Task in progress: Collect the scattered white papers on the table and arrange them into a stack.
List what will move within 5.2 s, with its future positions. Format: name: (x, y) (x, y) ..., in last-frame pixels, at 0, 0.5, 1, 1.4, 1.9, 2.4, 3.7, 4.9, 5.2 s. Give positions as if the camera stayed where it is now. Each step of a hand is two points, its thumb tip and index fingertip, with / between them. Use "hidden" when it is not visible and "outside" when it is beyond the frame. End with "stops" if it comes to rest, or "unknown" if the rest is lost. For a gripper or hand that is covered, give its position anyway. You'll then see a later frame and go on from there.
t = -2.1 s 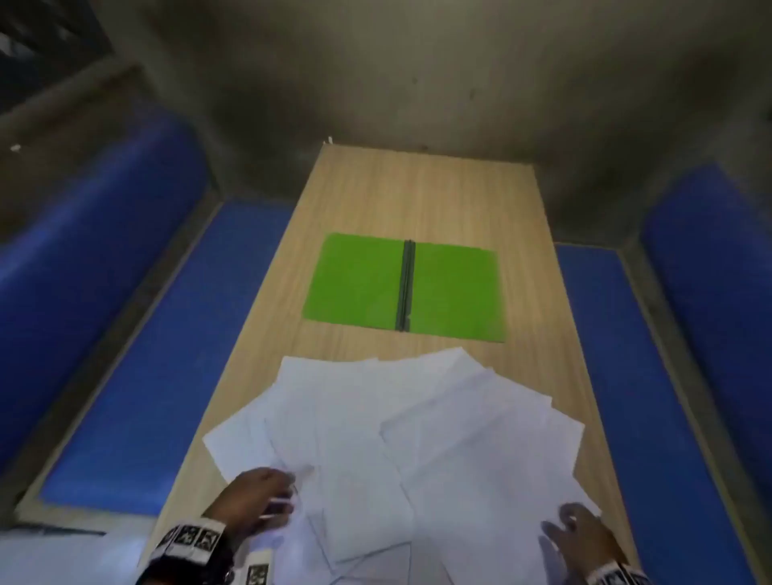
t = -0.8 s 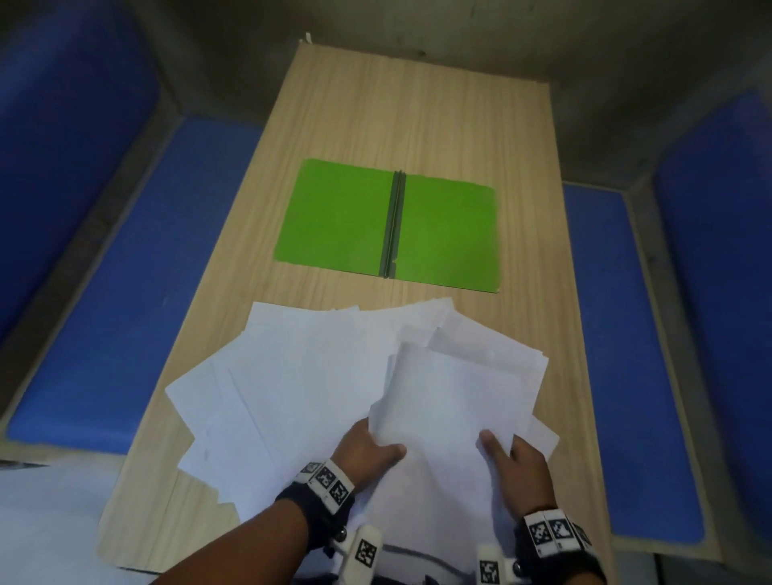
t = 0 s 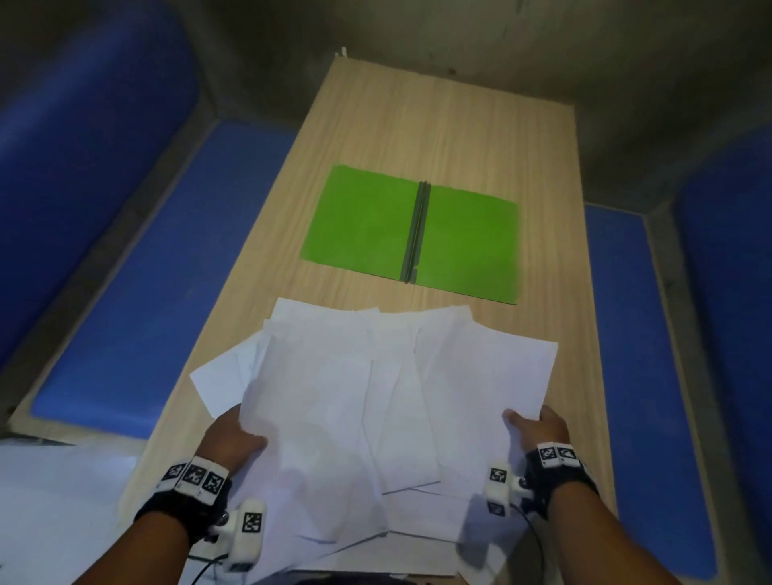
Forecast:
stack of white papers: (314, 440) (294, 434) (295, 432) (279, 438) (238, 404) (262, 409) (382, 435) (364, 420) (279, 379)
bunch of loose white sheets: (489, 398) (603, 402) (587, 349) (370, 427) (432, 429) (527, 375) hidden hidden hidden
left hand: (263, 445)/(255, 418) (242, 442)/(237, 417) (242, 440)/(240, 419) (243, 443)/(239, 416) (201, 426)/(191, 411) (230, 430)/(227, 409) (309, 397)/(313, 407) (338, 459)/(331, 442) (250, 418)/(240, 409)
right hand: (504, 408)/(531, 414) (626, 444)/(628, 460) (590, 388)/(598, 387) (401, 411)/(422, 396) (481, 439)/(495, 410) (549, 426)/(557, 425) (434, 414)/(462, 394) (431, 420)/(436, 398) (434, 429)/(443, 394)

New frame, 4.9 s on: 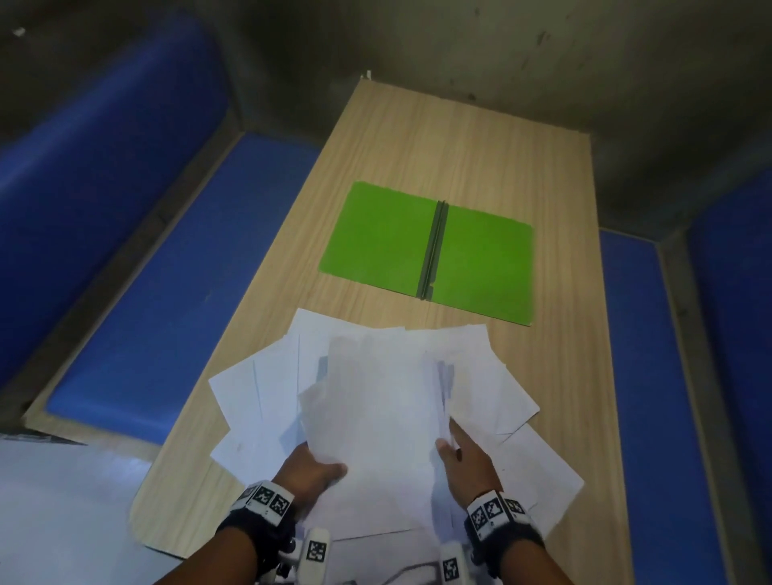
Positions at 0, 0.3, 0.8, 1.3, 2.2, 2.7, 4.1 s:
stack of white papers: (376, 434) (296, 389) (183, 408) (241, 433) (204, 422) (285, 443) (255, 433)
bunch of loose white sheets: hidden hidden (353, 397) (349, 383) (510, 357) (620, 354) (407, 419)
left hand: (350, 472)/(343, 454) (267, 426)/(256, 416) (173, 449)/(161, 467) (213, 475)/(194, 465) (186, 464)/(177, 460) (245, 475)/(227, 457) (223, 471)/(209, 455)
right hand: (444, 438)/(449, 416) (447, 447)/(456, 412) (406, 405)/(413, 400) (362, 432)/(376, 418) (512, 389)/(509, 401) (659, 382)/(608, 395) (432, 435)/(448, 429)

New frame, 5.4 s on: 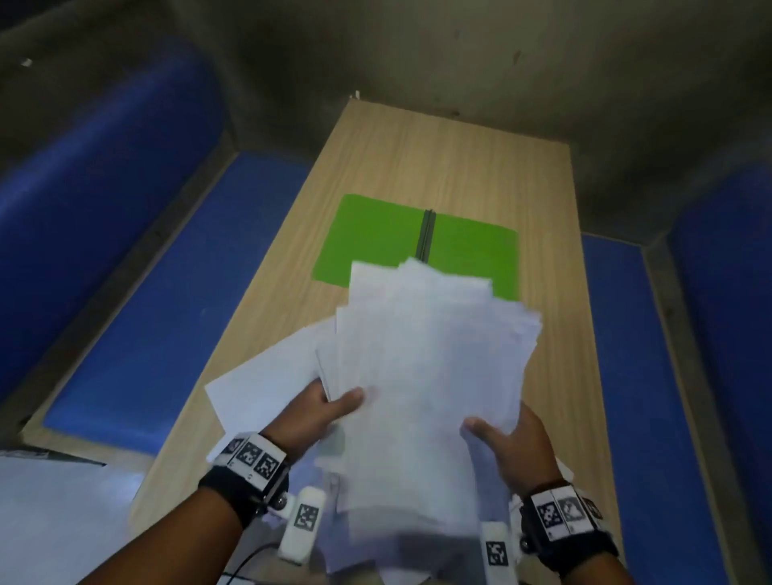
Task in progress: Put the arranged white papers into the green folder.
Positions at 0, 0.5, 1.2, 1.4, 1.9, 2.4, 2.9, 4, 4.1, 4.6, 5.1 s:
stack of white papers: (422, 398) (436, 376) (444, 400) (445, 408) (446, 409) (441, 416) (449, 417) (360, 410) (325, 412) (263, 424) (263, 426)
bunch of loose white sheets: hidden hidden hidden hidden hidden hidden hidden (458, 414) (442, 423) (435, 443) (437, 414)
left hand: (369, 385)/(371, 377) (401, 368)/(387, 340) (416, 371)/(403, 347) (409, 359)/(391, 328) (408, 324)/(398, 327) (414, 380)/(396, 353) (417, 387)/(408, 360) (324, 418)/(318, 426) (291, 429)/(285, 434) (240, 448)/(229, 454) (239, 450)/(228, 459)
right hand: (469, 423)/(481, 395) (464, 383)/(476, 382) (485, 390)/(501, 375) (510, 388)/(532, 378) (537, 378)/(532, 377) (515, 383)/(525, 374) (493, 405)/(508, 389) (457, 427)/(485, 432) (449, 442)/(487, 451) (501, 476)/(510, 472) (453, 451)/(458, 470)

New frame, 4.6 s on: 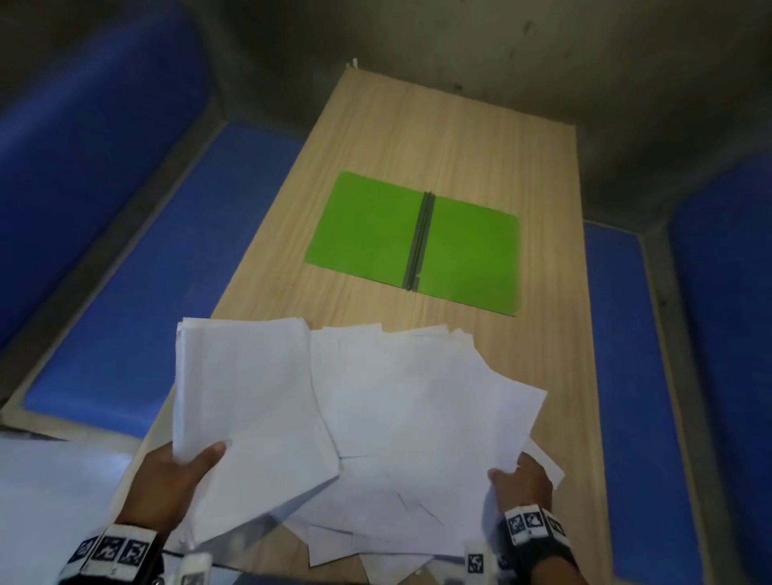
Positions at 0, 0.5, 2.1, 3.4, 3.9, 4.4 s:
stack of white papers: (251, 416) (251, 418) (269, 417) (188, 420) (201, 423) (191, 419)
bunch of loose white sheets: (428, 434) (432, 407) (423, 388) (352, 415) (360, 424) (440, 418)
left hand: (226, 441)/(215, 447) (226, 443)/(214, 451) (241, 440)/(230, 442) (163, 450)/(151, 456) (179, 448)/(165, 461) (170, 446)/(158, 455)
right hand: (494, 470)/(503, 465) (447, 445)/(452, 463) (468, 404)/(472, 408) (389, 403)/(403, 402) (391, 411)/(414, 401) (483, 428)/(504, 426)

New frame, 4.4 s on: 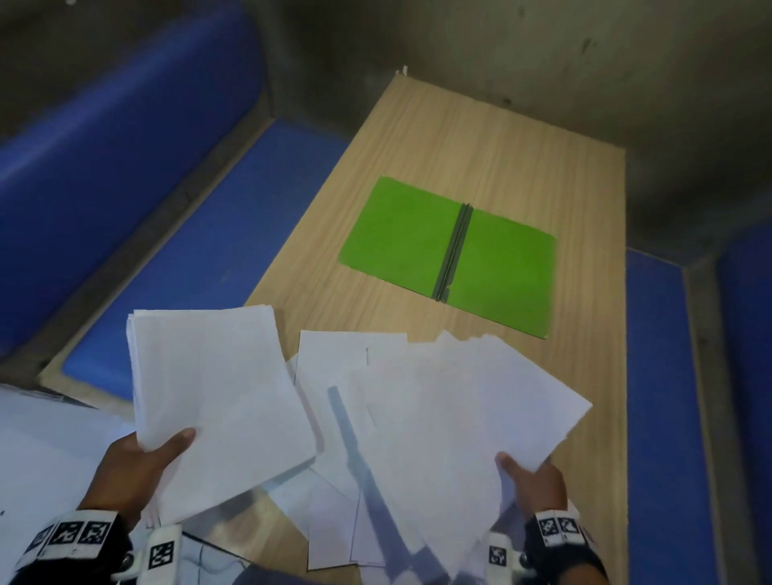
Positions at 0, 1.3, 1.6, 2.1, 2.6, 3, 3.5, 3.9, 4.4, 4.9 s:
stack of white papers: (217, 404) (235, 410) (229, 407) (248, 407) (264, 420) (262, 423) (221, 407) (226, 416) (219, 414) (178, 391)
bunch of loose white sheets: (458, 434) (399, 463) (410, 453) (401, 469) (397, 458) (389, 456) (577, 406) (375, 425) (352, 431) (397, 422)
left hand: (196, 429)/(183, 435) (210, 431)/(200, 438) (204, 428)/(192, 434) (221, 431)/(209, 437) (233, 440)/(221, 444) (233, 442)/(221, 444) (195, 429)/(180, 431) (198, 441)/(186, 445) (193, 437)/(182, 442) (156, 422)/(146, 427)
right hand: (503, 451)/(525, 451) (450, 454)/(447, 422) (456, 425)/(455, 424) (452, 471)/(476, 445) (444, 462)/(465, 439) (430, 462)/(444, 440) (567, 455)/(562, 459) (414, 423)/(425, 405) (387, 434)/(401, 415) (433, 415)/(441, 400)

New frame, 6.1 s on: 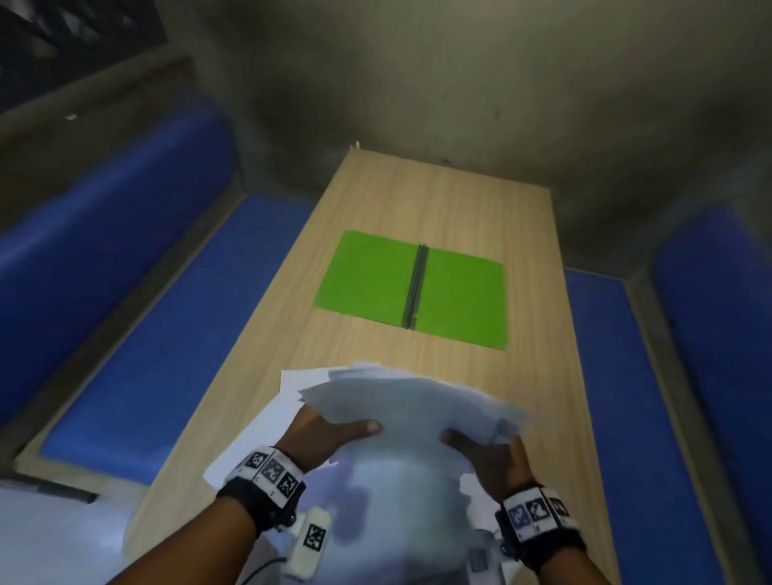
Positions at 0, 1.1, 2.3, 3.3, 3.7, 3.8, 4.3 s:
stack of white papers: (404, 458) (422, 467) (423, 476) (321, 406) (163, 440) (169, 444) (210, 443)
few white paper sheets: hidden hidden hidden hidden (343, 515) (342, 511) (426, 496)
left hand: (375, 427)/(371, 406) (386, 399)/(372, 375) (401, 442)/(391, 414) (292, 418)/(280, 427) (161, 465)/(137, 506) (166, 462)/(144, 501) (201, 463)/(184, 472)
right hand: (440, 429)/(453, 414) (487, 415)/(505, 399) (454, 440)/(470, 426) (384, 422)/(386, 389) (388, 460)/(368, 435) (386, 450)/(370, 444) (441, 431)/(410, 423)

